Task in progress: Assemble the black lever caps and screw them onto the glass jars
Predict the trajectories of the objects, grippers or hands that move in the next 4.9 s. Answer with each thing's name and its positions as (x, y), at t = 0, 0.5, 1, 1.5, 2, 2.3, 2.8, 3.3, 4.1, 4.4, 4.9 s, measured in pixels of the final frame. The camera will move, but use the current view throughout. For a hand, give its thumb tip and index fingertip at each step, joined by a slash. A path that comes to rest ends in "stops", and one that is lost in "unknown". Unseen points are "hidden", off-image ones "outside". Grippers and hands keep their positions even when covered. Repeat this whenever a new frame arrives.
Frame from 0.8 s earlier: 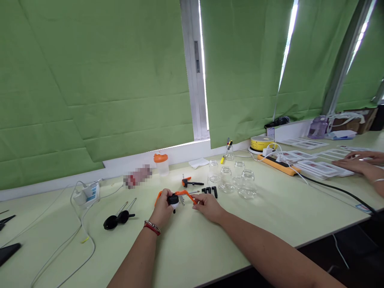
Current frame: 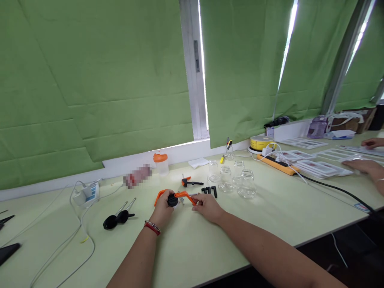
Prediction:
black cap with white knob and metal tube: (172, 201) (173, 200) (175, 201) (176, 202) (177, 203) (177, 203) (178, 204) (178, 204) (168, 197) (164, 196) (164, 196)
orange lever handle: (187, 195) (188, 195) (188, 196) (187, 197) (186, 198) (186, 198) (186, 198) (186, 199) (175, 191) (171, 189) (171, 189)
left hand: (177, 204)/(176, 197) (181, 203)/(178, 192) (185, 206)/(182, 195) (185, 207)/(182, 195) (186, 209)/(183, 196) (185, 209)/(184, 196) (186, 209)/(185, 196) (177, 193)/(183, 197) (166, 188)/(173, 190) (161, 187)/(167, 192) (161, 188)/(168, 189)
right hand: (193, 209)/(188, 200) (194, 207)/(190, 204) (194, 206)/(192, 207) (194, 206)/(192, 208) (193, 207)/(187, 203) (193, 207)/(186, 202) (193, 207)/(187, 202) (193, 208)/(187, 204) (191, 213)/(186, 197) (185, 220)/(180, 208) (185, 220)/(179, 213)

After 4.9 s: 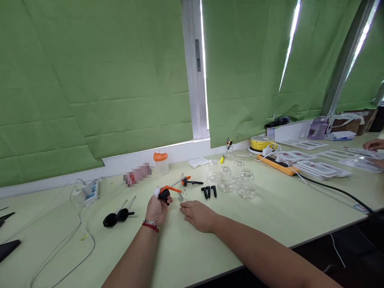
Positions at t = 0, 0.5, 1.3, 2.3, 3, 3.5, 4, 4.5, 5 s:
black cap with white knob and metal tube: (164, 195) (164, 195) (169, 197) (173, 200) stops
orange lever handle: (171, 188) (172, 189) (176, 191) (180, 195) (177, 195) (176, 196) stops
left hand: (161, 186)/(168, 188) (162, 186)/(168, 189) (167, 188)/(171, 192) (172, 189)/(176, 192) (174, 190)/(177, 195) stops
right hand: (185, 218)/(179, 212) (189, 223)/(178, 223) (188, 224)/(181, 223) (183, 184)/(177, 184) (177, 183)/(173, 182) (175, 186)/(172, 184) (175, 186)/(172, 184) (175, 191)/(171, 191) (176, 192)/(171, 192)

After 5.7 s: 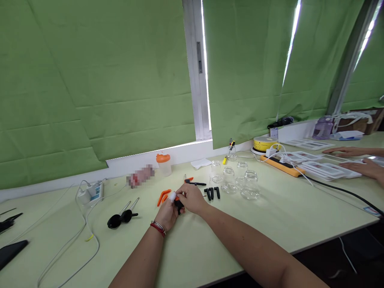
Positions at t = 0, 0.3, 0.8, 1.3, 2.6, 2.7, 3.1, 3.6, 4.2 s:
black cap with white knob and metal tube: (178, 204) (178, 204) (177, 204) (181, 203) (181, 204) (180, 202) (175, 197) stops
orange lever handle: (178, 199) (178, 199) hidden hidden (186, 196) (183, 194) (178, 190) stops
black L-shaped spout: (211, 192) (211, 192) (211, 192) (211, 192) (211, 192) (210, 192) (206, 191) (202, 192) (188, 201)
left hand: (178, 191)/(183, 196) (178, 191)/(182, 196) (178, 192)/(182, 196) (185, 199)/(185, 195) (187, 199)/(184, 193) (184, 196)/(180, 190) (177, 192)/(174, 189) (175, 192)/(173, 189) (173, 192)/(172, 189)
right hand: (180, 194)/(176, 196) (180, 195)/(176, 197) (178, 203)/(175, 204) (185, 204)/(176, 200) (189, 199)/(184, 192) (199, 186)/(196, 184) (206, 192)/(209, 190) (204, 194)/(206, 191) (190, 204)/(191, 202)

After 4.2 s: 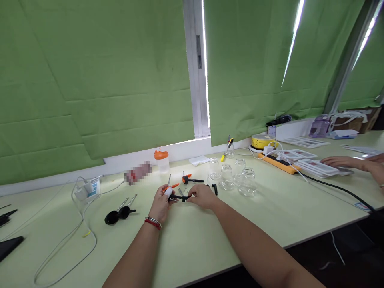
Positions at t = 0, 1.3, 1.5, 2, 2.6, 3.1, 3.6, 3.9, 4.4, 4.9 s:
black cap with white knob and metal tube: (170, 194) (171, 194) (170, 194) (171, 194) (171, 193) (172, 191) (188, 204) (188, 205) stops
black L-shaped spout: (185, 198) (185, 198) (185, 198) (185, 197) (183, 196) (181, 197) (177, 187) (178, 188) (179, 189) (181, 192)
left hand: (171, 188)/(170, 186) (179, 199)/(172, 185) (179, 199)/(172, 184) (179, 199)/(172, 183) (179, 198)/(171, 183) (176, 192)/(170, 182) (191, 208)/(174, 177) (191, 210)/(176, 178) (191, 208)/(179, 178) (192, 213)/(181, 180)
right hand: (187, 201)/(189, 198) (187, 201)/(188, 200) (187, 201)/(189, 202) (187, 200)/(188, 201) (187, 199)/(186, 199) (183, 201)/(177, 197) (183, 195)/(182, 199) (182, 196)/(181, 199) (182, 196)/(180, 199) (182, 198)/(182, 201)

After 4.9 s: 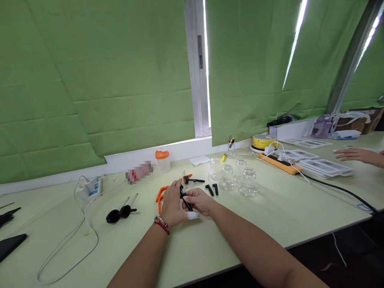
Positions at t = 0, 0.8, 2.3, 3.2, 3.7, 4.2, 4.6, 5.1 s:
black cap with white knob and metal tube: (188, 207) (179, 195) (180, 205) stops
left hand: (192, 212)/(182, 179) (185, 197)/(180, 181) (182, 192)/(184, 193) (182, 191)/(184, 194) stops
right hand: (183, 197)/(182, 201) (192, 191)/(192, 188) unknown

